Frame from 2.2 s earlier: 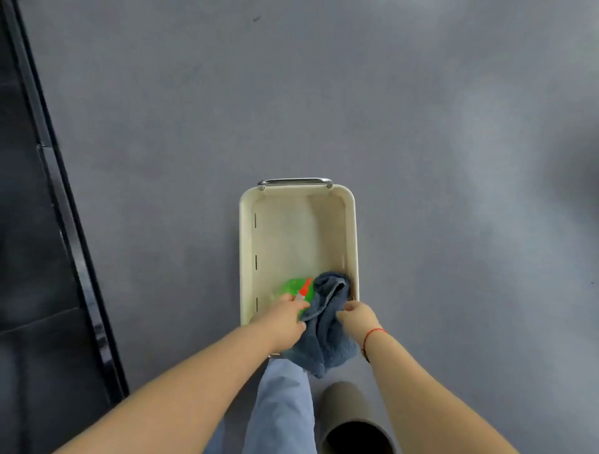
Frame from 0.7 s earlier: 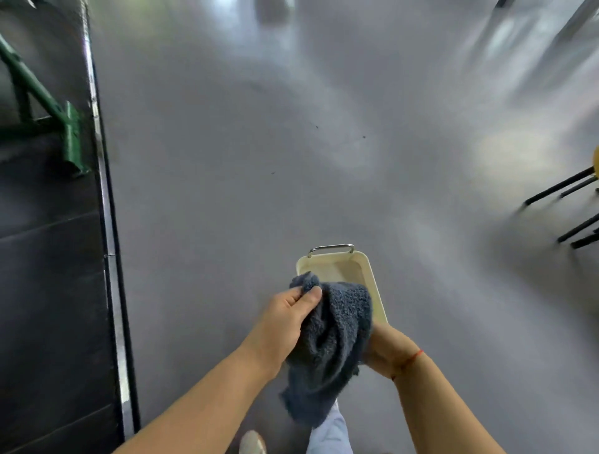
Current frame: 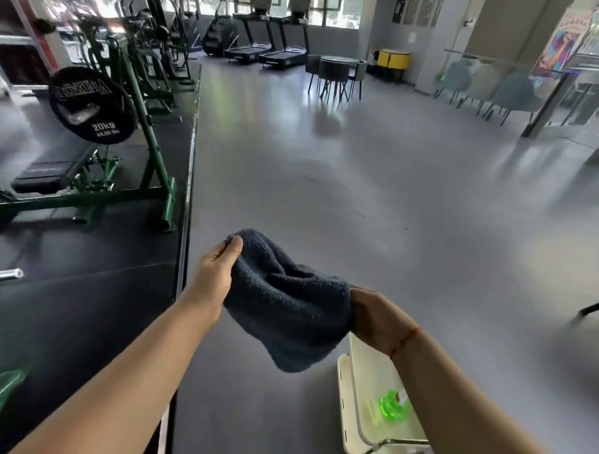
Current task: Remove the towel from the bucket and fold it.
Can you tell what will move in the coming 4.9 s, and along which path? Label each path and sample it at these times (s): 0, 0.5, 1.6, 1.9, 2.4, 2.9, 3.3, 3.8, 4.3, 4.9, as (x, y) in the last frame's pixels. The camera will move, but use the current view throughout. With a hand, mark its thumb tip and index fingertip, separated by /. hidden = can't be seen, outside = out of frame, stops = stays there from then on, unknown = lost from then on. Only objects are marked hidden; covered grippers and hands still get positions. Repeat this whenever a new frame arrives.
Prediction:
dark blue towel: (288, 301) (262, 312) (308, 316) (303, 327) (279, 316) (259, 334) (260, 323) (260, 342) (274, 323) (284, 332)
left hand: (241, 234)/(251, 240) (184, 246)/(172, 268) (257, 280)/(264, 259) (232, 292)/(239, 276) (185, 297)/(197, 273) (179, 293)/(188, 290) (168, 272)/(190, 270) (166, 265)/(180, 271) (191, 277)/(202, 278) (197, 291)/(193, 286)
right hand: (339, 291)/(321, 287) (347, 253)/(336, 239) (366, 257)/(356, 239) (379, 261)/(367, 251) (363, 278)/(355, 270) (340, 284)/(335, 279) (335, 305)/(341, 295) (331, 309)/(333, 294) (340, 315)/(348, 313) (370, 286)/(362, 285)

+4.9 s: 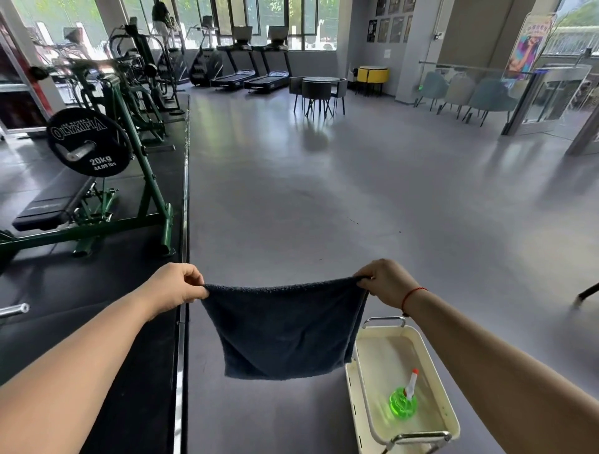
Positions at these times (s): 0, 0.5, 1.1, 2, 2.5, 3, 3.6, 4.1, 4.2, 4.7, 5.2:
dark blue towel: (285, 330) (283, 326) (276, 326) (292, 345) (299, 324) (296, 327) (312, 366) (299, 368) (298, 366) (305, 352) (293, 312)
left hand: (203, 299)/(198, 294) (203, 311)/(214, 301) (204, 314)/(197, 302) (207, 327)/(214, 315) (232, 305)/(225, 304) (220, 281)/(226, 287) (295, 292)/(298, 296) (274, 274)/(300, 307) (274, 277)/(299, 310) (268, 330)/(270, 310) (289, 272)/(289, 267)
right hand: (361, 280)/(353, 280) (371, 276)/(356, 276) (365, 279)/(352, 273) (377, 279)/(360, 277) (386, 268)/(374, 266) (383, 276)/(380, 278) (307, 287)/(310, 287) (292, 308)/(295, 295) (300, 299)/(297, 294) (321, 275)/(308, 277) (341, 265)/(329, 268)

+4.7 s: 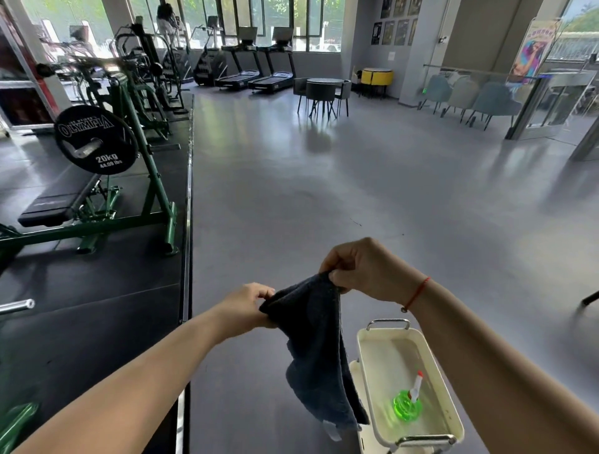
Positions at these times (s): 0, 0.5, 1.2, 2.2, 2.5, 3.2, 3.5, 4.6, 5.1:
dark blue towel: (318, 351) (306, 311) (326, 356) (340, 299) (341, 319) (353, 339) (351, 361) (353, 343) (363, 341)
left hand: (280, 329)/(281, 309) (302, 272)/(303, 267) (302, 300)/(298, 288) (263, 312)/(273, 317) (252, 304)/(256, 320) (333, 301)/(325, 306) (311, 277)/(347, 311) (337, 340)/(342, 333) (334, 345)/(339, 336)
right hand: (335, 275)/(323, 276) (354, 265)/(341, 269) (297, 293)/(321, 296) (397, 217)/(394, 237) (410, 266)/(406, 282) (355, 286)/(364, 305) (319, 307)/(346, 319) (370, 339)/(378, 285) (387, 329)/(387, 309)

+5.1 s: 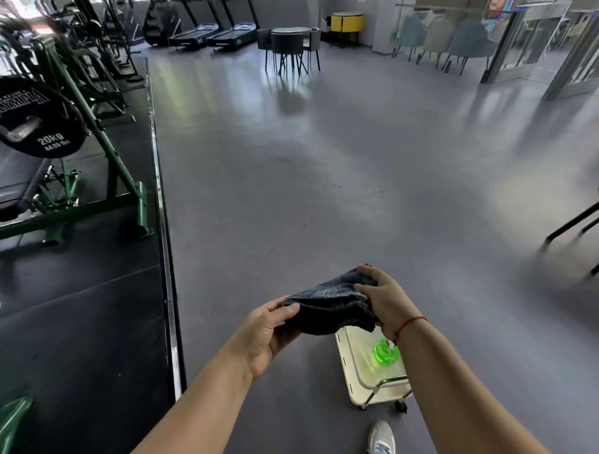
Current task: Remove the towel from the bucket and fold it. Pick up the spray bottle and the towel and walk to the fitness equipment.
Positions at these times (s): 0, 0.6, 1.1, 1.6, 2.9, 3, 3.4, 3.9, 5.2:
dark blue towel: (329, 303) (313, 294) (304, 284) (315, 309) (423, 322) (423, 327) (429, 325) (417, 311) (102, 440)
green spray bottle: (386, 351) (386, 351) (386, 351) (386, 351) (386, 351) (386, 351) (383, 361) (380, 357) (75, 426)
left hand: (299, 311)/(304, 301) (282, 326)/(275, 319) (255, 267)/(305, 280) (304, 280)/(325, 281) (409, 305)/(398, 304) (405, 307)/(399, 312) (401, 327)/(384, 326) (380, 321)/(384, 326) outside
right hand: (353, 289)/(354, 269) (332, 273)/(336, 243) (320, 252)/(317, 220) (324, 299)/(315, 267) (413, 293)/(416, 314) (409, 300)/(421, 320) (423, 307)/(433, 322) (409, 297)/(421, 307) (41, 448)/outside

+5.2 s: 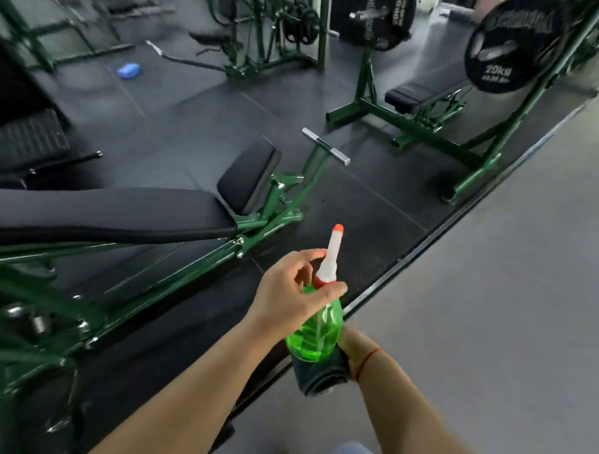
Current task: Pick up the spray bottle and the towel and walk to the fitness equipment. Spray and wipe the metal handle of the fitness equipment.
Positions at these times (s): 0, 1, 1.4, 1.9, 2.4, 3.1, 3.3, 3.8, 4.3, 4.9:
dark blue towel: (321, 373) (364, 170) (365, 137) (360, 139) (355, 141) (322, 142) (332, 150) (339, 148) (326, 141) (343, 155)
green spray bottle: (316, 318) (360, 114) (331, 118) (328, 138) (338, 154) (329, 148) (329, 147) (330, 149) (332, 148) (335, 149)
left hand: (344, 287)/(329, 256) (355, 121)/(348, 117) (334, 131)/(336, 120) (335, 143)/(333, 146) (338, 160)/(337, 160) (327, 154)/(327, 154) (326, 153)/(326, 153) (328, 155)/(327, 155) (329, 152)/(329, 154) (333, 154)/(333, 155)
right hand: (303, 323)/(302, 339) (361, 153)/(362, 166) (366, 125)/(369, 131) (359, 130)/(367, 133) (353, 141)/(359, 134) (325, 147)/(315, 142) (338, 155)/(328, 151) (332, 156)/(328, 157) (332, 141)/(325, 135) (339, 151)/(338, 156)

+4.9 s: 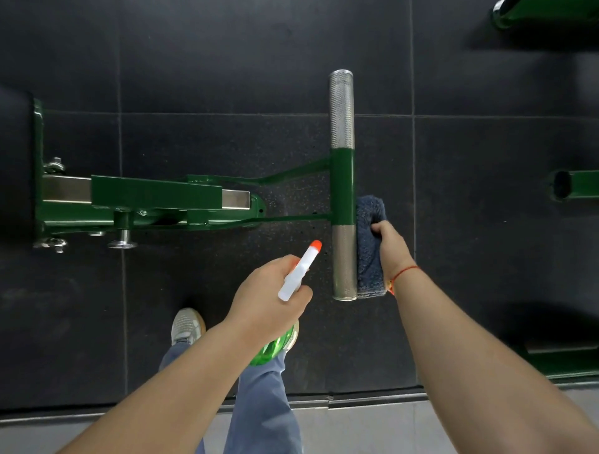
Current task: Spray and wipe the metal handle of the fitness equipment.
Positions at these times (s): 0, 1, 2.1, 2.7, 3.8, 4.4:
dark blue towel: (370, 246) (372, 279) (329, 232) (320, 213) (293, 237) (292, 231)
green spray bottle: (276, 332) (267, 341) (187, 366) (211, 279) (221, 273) (221, 267)
left hand: (301, 281)/(302, 278) (295, 290)/(294, 286) (221, 323)/(229, 318) (230, 251)/(233, 250) (242, 252)/(235, 258) (240, 247)/(238, 245)
right hand: (368, 227)/(356, 235) (378, 250)/(377, 257) (333, 255)/(331, 213) (304, 205)/(293, 181) (288, 236)/(311, 240) (282, 232)/(310, 230)

